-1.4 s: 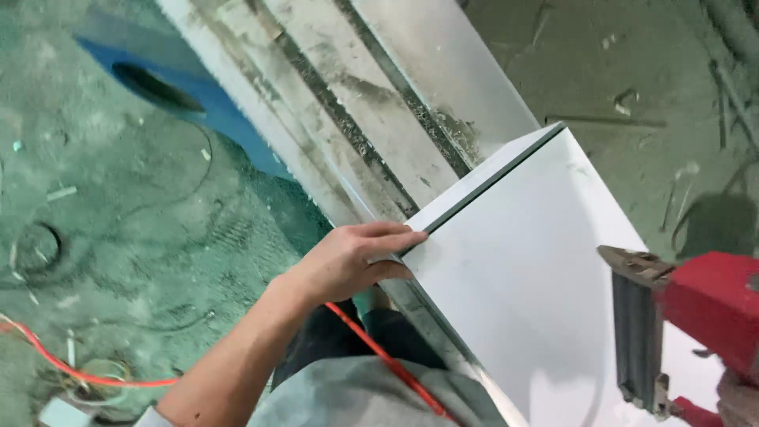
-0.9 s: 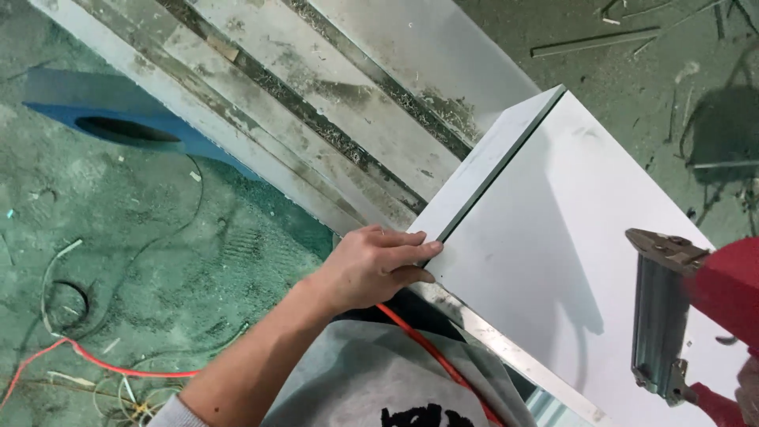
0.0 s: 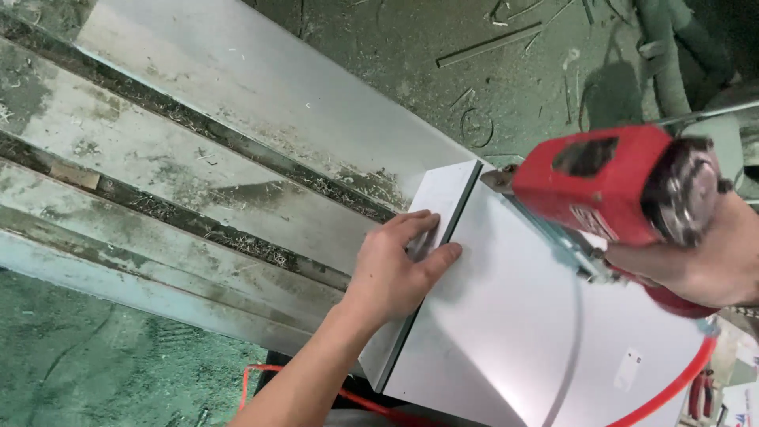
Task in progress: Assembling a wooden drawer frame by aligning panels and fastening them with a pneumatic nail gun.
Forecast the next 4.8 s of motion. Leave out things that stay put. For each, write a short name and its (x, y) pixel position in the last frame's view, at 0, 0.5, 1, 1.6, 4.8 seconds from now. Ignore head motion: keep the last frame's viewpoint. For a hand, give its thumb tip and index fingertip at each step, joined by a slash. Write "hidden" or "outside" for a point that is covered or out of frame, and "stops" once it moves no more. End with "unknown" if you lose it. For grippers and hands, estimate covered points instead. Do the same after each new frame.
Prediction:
white drawer panel assembly: (546, 326) (545, 322) (549, 323) (533, 330) (567, 334)
red pneumatic nail gun: (611, 202) hidden hidden (594, 268) (626, 254)
orange air hose: (670, 391) hidden hidden (245, 369) outside
left hand: (456, 249)/(437, 221) (458, 245)/(436, 218) (457, 249)/(437, 222) (435, 296)/(418, 264) outside

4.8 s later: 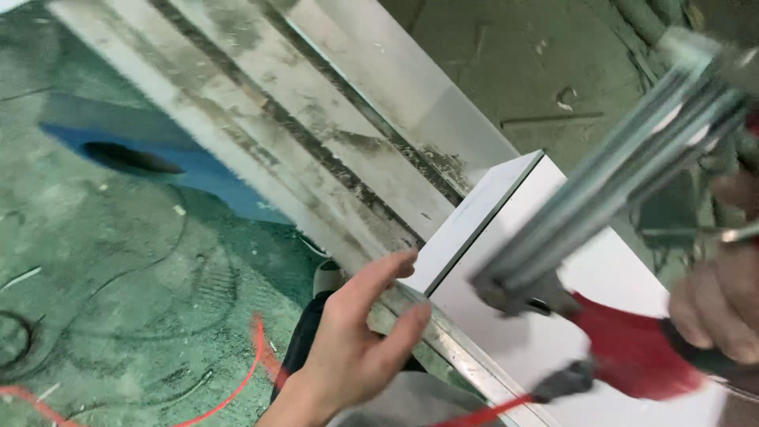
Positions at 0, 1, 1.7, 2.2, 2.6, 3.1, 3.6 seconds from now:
red pneumatic nail gun: (652, 225) outside outside outside (438, 176) (392, 136) (527, 167)
orange air hose: (255, 368) outside outside outside (216, 362) (172, 152) hidden
left hand: (423, 315)/(410, 261) outside outside outside/(413, 348) (401, 229)/(411, 160) (365, 174)/(379, 120) (494, 215)/(475, 192)
right hand: outside/(755, 319) outside outside outside (553, 229)/(563, 212) (487, 185)/(540, 166) (622, 364)/(668, 367)

